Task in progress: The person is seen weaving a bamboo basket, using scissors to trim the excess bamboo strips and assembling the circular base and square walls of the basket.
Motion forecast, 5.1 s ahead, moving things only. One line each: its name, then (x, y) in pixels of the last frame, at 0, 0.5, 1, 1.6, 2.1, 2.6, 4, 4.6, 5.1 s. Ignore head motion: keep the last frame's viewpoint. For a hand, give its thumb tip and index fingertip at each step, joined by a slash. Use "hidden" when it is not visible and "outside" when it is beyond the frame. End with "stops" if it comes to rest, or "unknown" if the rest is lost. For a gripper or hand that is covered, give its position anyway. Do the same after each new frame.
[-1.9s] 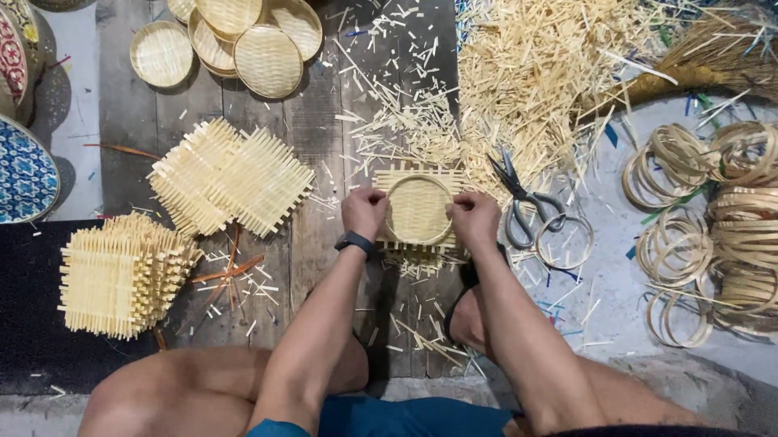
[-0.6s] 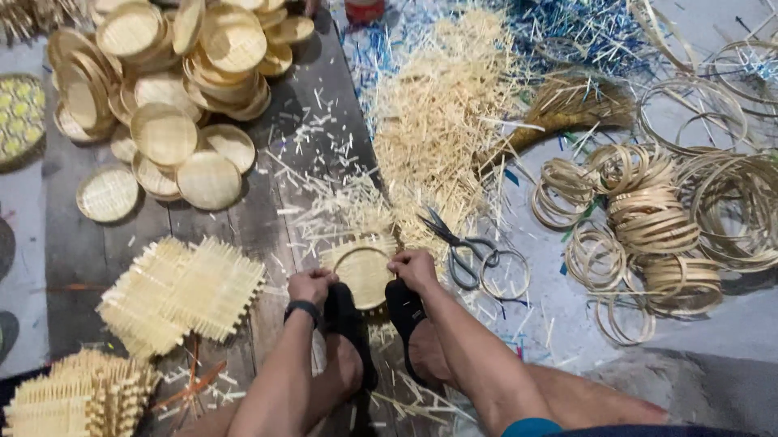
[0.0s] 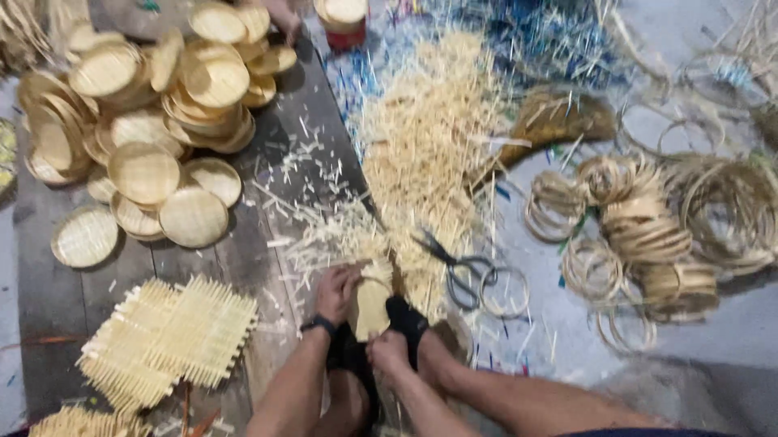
large dark metal scissors: (453, 266) (453, 266) (453, 266) (453, 266) (443, 285) (411, 285) (406, 279) (411, 287) (410, 287)
woven bamboo mat: (372, 303) (364, 323) (355, 328) (360, 308) (369, 307) (365, 298) stops
thin bamboo ring: (368, 307) (365, 329) (353, 335) (345, 321) (358, 322) (355, 313) (355, 325) stops
left hand: (355, 269)/(354, 263) (354, 296)/(351, 301) (351, 308)/(346, 298) (355, 333)/(329, 308) (369, 343)/(368, 314) (368, 330)/(343, 296) (374, 334)/(340, 304) (367, 336)/(337, 302) (375, 338)/(356, 308)
right hand: (369, 330)/(370, 345) (378, 306)/(386, 308) (426, 269)/(431, 273) (464, 331)/(468, 312) (447, 333)/(450, 330) (420, 323)/(428, 311) (407, 320)/(420, 300) (420, 320)/(430, 311) (419, 317)/(429, 304)

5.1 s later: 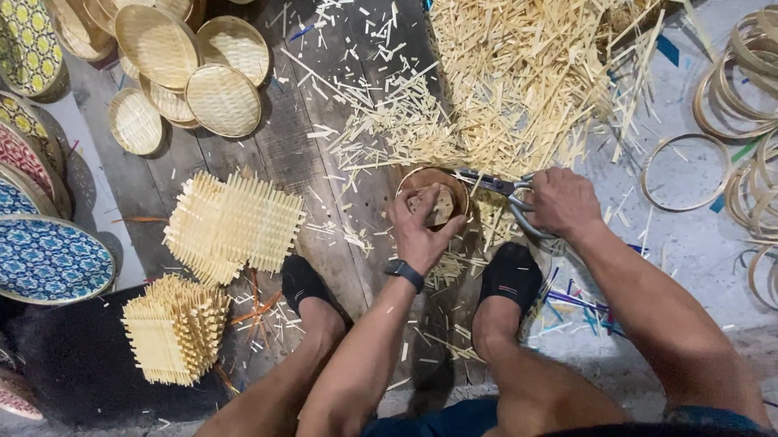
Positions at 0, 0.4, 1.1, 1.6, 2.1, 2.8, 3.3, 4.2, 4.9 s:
large dark metal scissors: (507, 188) (508, 190) (504, 193) (512, 200) (562, 171) stops
round wooden mold with handle: (434, 203) (437, 207) (439, 209) (440, 208) (445, 227) (441, 209) (454, 222) (492, 213) (448, 204)
woven bamboo mat: (434, 203) (437, 207) (439, 209) (440, 208) (447, 219) (440, 211) (444, 207) (391, 214) hidden
thin bamboo ring: (434, 202) (437, 205) (438, 208) (439, 207) (447, 218) (440, 210) (444, 207) (391, 214) hidden
left hand: (458, 225)/(439, 188) (444, 233)/(452, 200) (436, 244)/(451, 214) (448, 237)/(453, 203) (447, 187)/(446, 182) (416, 222)/(425, 220) (429, 206)/(428, 189) (369, 175)/(381, 185) (420, 192)/(428, 195)
right hand: (524, 202)/(543, 186) (525, 204)/(546, 187) (520, 215)/(531, 204) (523, 217)/(547, 211) (471, 214)/(474, 206) (474, 227)/(469, 229) (461, 220)/(466, 207) (501, 214)/(488, 221) (483, 202)/(463, 210)

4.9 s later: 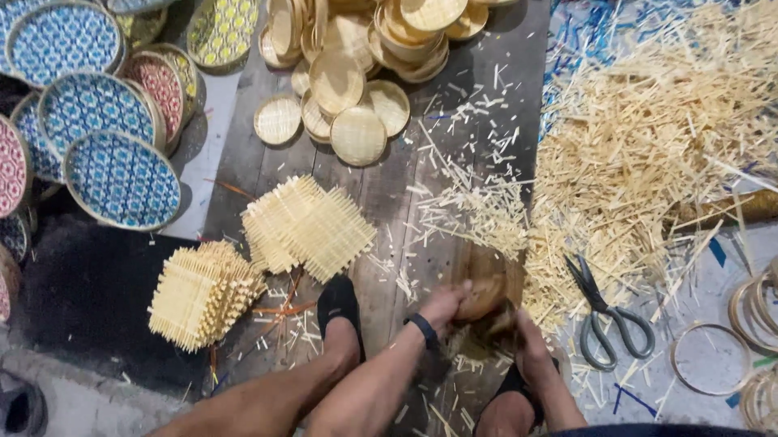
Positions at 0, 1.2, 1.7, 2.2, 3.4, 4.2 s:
round wooden mold with handle: (484, 303) (469, 288) hidden hidden hidden hidden
woven bamboo mat: (331, 234) (355, 221) (482, 286) (477, 291) (499, 329) (499, 329)
thin bamboo ring: (711, 359) (711, 359) (711, 359) (711, 359) (575, 385) (501, 370)
left hand: (471, 281)/(470, 289) (348, 245)/(348, 249) (444, 296)/(434, 290) (444, 299)/(440, 282) (543, 292)/(541, 308) (473, 245)/(489, 278)
right hand: (523, 313)/(500, 314) (511, 318)/(501, 318) (504, 307)/(509, 298) (509, 315)/(518, 305) (587, 339)/(601, 322) (493, 313)/(504, 300)

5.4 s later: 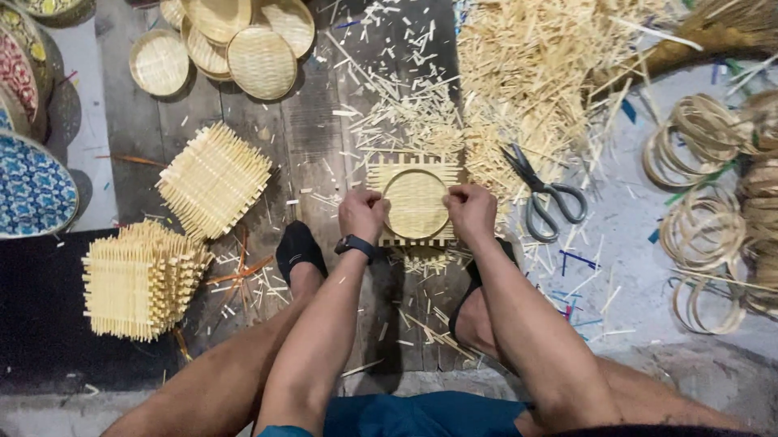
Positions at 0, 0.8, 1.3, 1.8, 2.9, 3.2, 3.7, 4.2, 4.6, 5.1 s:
large dark metal scissors: (539, 189) (539, 189) (539, 189) (539, 189) (539, 189) (539, 189) (547, 184) (568, 162) (521, 205) (508, 198)
round wooden mold with handle: hidden hidden hidden hidden hidden hidden (424, 200) (428, 205) (444, 197) (449, 196)
woven bamboo mat: (415, 200) (415, 200) (415, 200) (413, 191) (417, 205) (452, 197) (446, 195) (445, 196) (461, 188) (469, 185)
thin bamboo ring: (416, 204) (415, 199) (416, 195) (416, 195) (415, 205) (437, 188) (428, 200) (431, 205) (444, 198) (449, 195)
heap of bamboo trimmings: (541, 67) (541, 67) (541, 67) (541, 67) (541, 67) (541, 67) (541, 67) (559, 64) (623, 32) (623, 32)
left hand: (385, 198)/(378, 193) (382, 193)/(375, 190) (382, 190)/(374, 183) (411, 163)/(410, 154) (421, 171)/(414, 164) (426, 200)/(436, 186) (446, 214)/(411, 179) (443, 219)/(428, 189) (460, 219)/(439, 164) (460, 214)/(436, 169)
right hand: (447, 195)/(453, 190) (444, 191)/(450, 188) (447, 186)/(453, 181) (407, 225)/(405, 240) (479, 172)/(482, 174) (654, 174)/(670, 162) (556, 217)/(568, 197) (573, 171)/(578, 170) (520, 231)/(537, 215) (514, 217)/(532, 207)

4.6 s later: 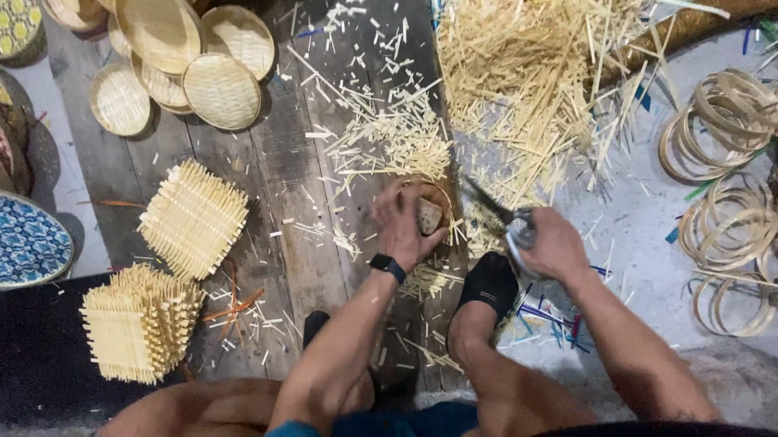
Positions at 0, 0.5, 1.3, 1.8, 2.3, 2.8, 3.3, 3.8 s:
large dark metal scissors: (507, 220) (492, 212) (488, 213) (483, 204) (468, 202) (471, 206) (475, 211) (494, 207)
left hand: (444, 234)/(415, 181) (442, 231)/(412, 187) (434, 232)/(403, 192) (420, 238)/(423, 196) (431, 234)/(431, 200) (421, 241)/(434, 216) (419, 225)/(395, 184) (413, 232)/(419, 194)
right hand: (508, 246)/(528, 227) (501, 231)/(522, 220) (500, 225)/(518, 216) (489, 221)/(514, 208) (479, 223)/(502, 202) (496, 219)/(513, 213) (495, 228)/(511, 215) (505, 231)/(524, 235)

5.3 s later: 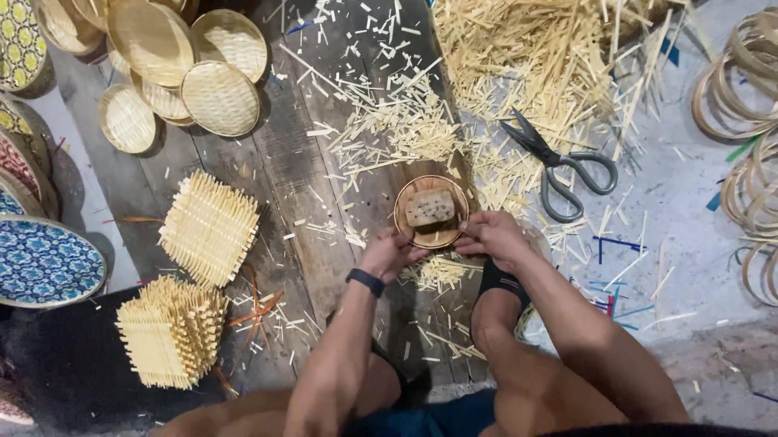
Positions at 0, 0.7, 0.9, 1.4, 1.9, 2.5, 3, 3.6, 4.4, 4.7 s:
round wooden mold with handle: (432, 210) (439, 239) (435, 240) (464, 252) (416, 227) (396, 221) (396, 221) (396, 221) (396, 221) hidden
woven bamboo mat: (432, 212) (444, 212) (439, 212) outside hidden hidden hidden hidden hidden hidden
thin bamboo ring: (432, 212) (444, 212) (439, 212) outside hidden hidden hidden hidden hidden hidden
woven bamboo mat: (209, 228) (209, 228) (209, 228) (209, 228) (209, 228) (203, 231) (258, 206) (223, 190) (273, 162) (408, 215)
woven bamboo mat: hidden hidden hidden hidden hidden hidden (254, 213) (216, 198) (230, 215) (230, 215)
left hand: (409, 231)/(414, 225) (425, 209)/(426, 194) (421, 209)/(426, 195) (192, 104)/(228, 98) (394, 216)/(385, 200) (225, 235)/(219, 227) (280, 222)/(263, 211) (246, 217)/(245, 210) (296, 208)/(290, 211) (394, 273)/(403, 261)
right hand: (461, 224)/(462, 228) (441, 231)/(457, 222) (447, 235)/(457, 224) (500, 227)/(475, 222) (453, 223)/(454, 216) (452, 217)/(448, 223) (460, 214)/(450, 218) (456, 216)/(447, 221) (461, 205)/(450, 211) (445, 213)/(447, 210)

